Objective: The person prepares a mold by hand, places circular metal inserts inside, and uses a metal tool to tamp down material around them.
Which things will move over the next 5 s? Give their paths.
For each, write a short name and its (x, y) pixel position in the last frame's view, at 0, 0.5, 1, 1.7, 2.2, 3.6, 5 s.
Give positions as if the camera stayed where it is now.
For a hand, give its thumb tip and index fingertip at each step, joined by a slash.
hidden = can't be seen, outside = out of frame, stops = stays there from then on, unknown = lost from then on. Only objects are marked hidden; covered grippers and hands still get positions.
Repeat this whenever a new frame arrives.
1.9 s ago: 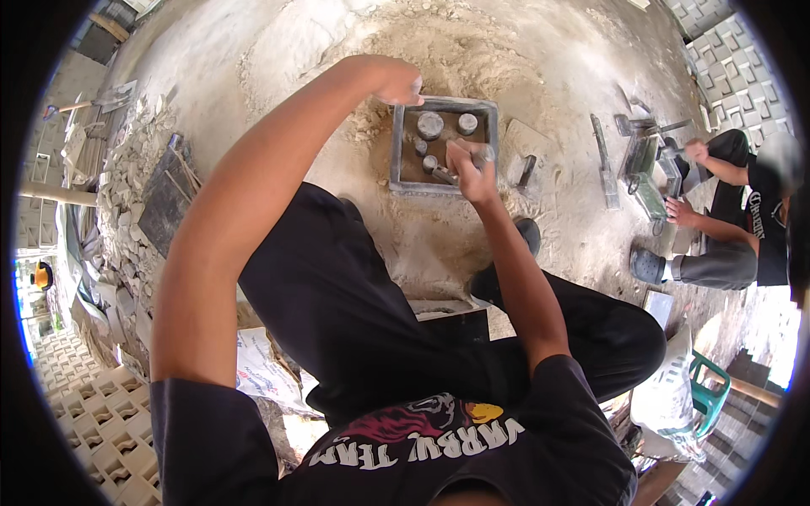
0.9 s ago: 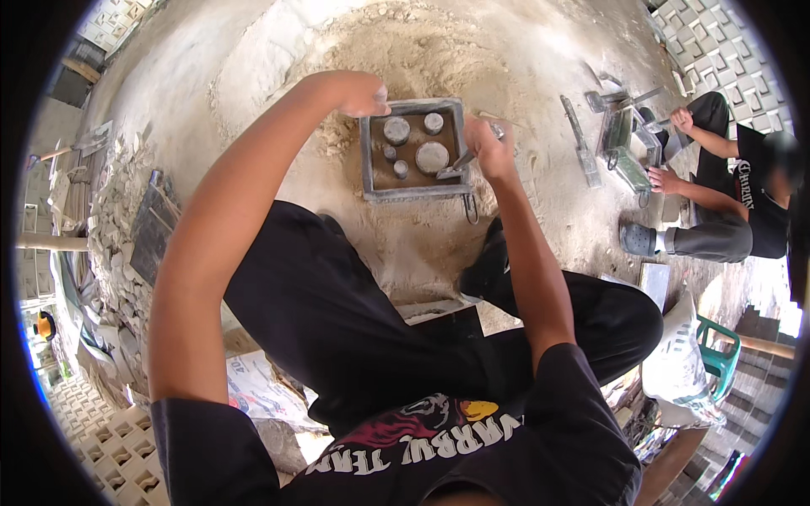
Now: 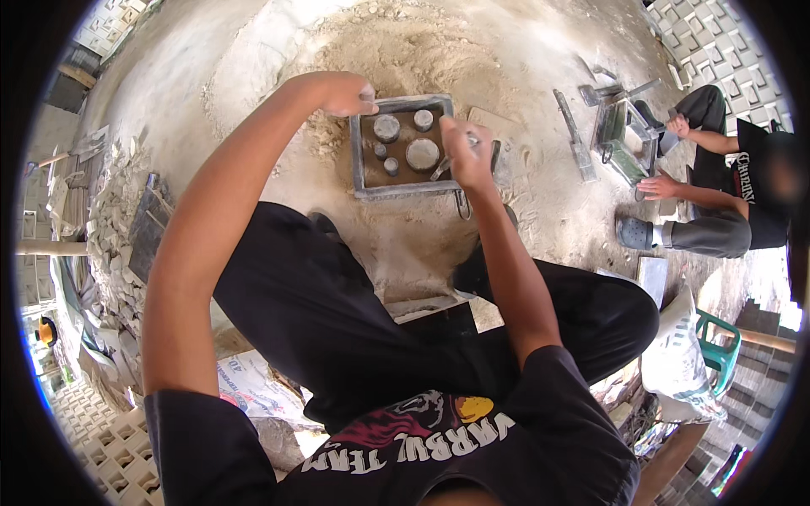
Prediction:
metal tamping tool: (454, 156) (450, 155) (468, 138) (461, 109) (473, 89) (461, 70) (462, 100)
left hand: (374, 111)/(364, 106) (363, 110)/(354, 106) (361, 112)/(351, 106) (353, 144)/(345, 156) (354, 154)/(355, 178) (357, 162)/(360, 180) (359, 155)/(360, 176)
right hand: (451, 113)/(453, 143) (426, 137)/(432, 130) (472, 94)/(468, 124) (481, 57)/(472, 84) (485, 51)/(477, 81) (457, 45)/(458, 72) (472, 73)/(463, 99)

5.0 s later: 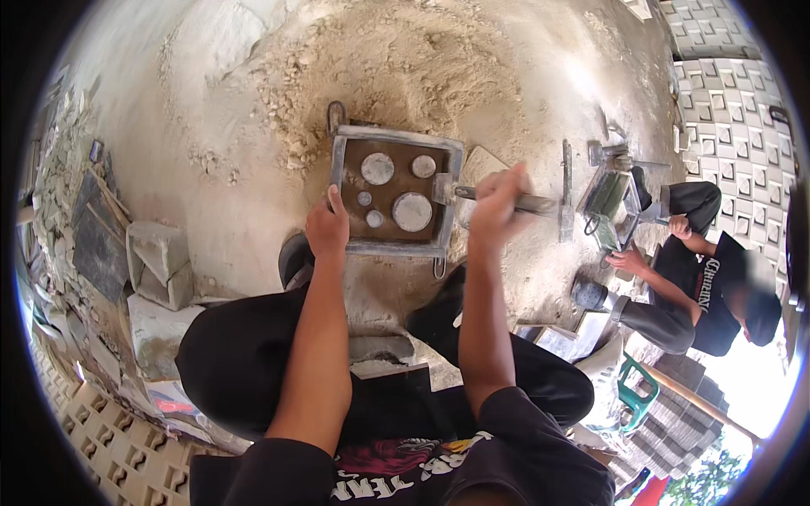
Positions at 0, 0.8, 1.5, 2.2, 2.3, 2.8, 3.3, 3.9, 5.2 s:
metal tamping tool: (487, 196) (477, 199) (465, 221) (474, 261) (462, 260) (468, 265) (469, 273) (461, 282) (440, 252)
right hand: (512, 166)/(488, 194) (510, 176)/(491, 204) (487, 198)/(469, 221) (514, 241)/(482, 265) (498, 243)/(470, 265) (513, 261)/(495, 284) (545, 322)/(517, 311) (557, 376)/(528, 327) (456, 251)/(460, 269)

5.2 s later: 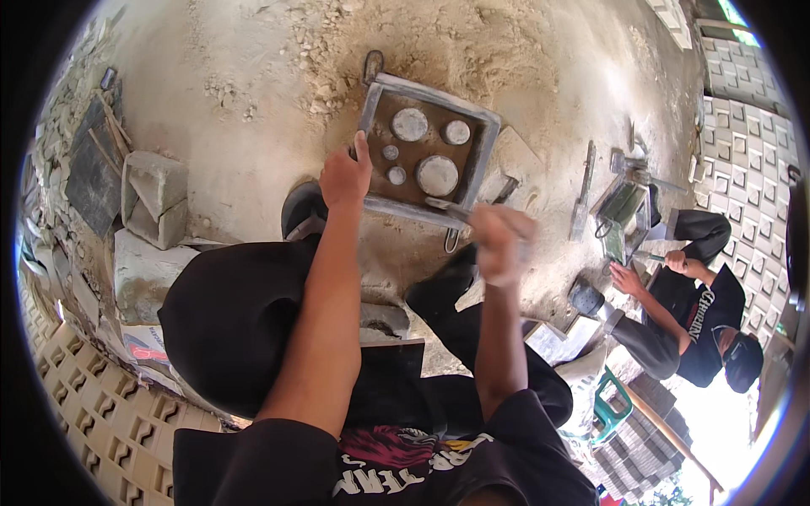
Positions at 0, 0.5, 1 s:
metal tamping tool: (471, 218) (441, 226) (410, 207)
right hand: (489, 219)/(489, 239) (453, 219)/(451, 231) (429, 192)/(427, 218)

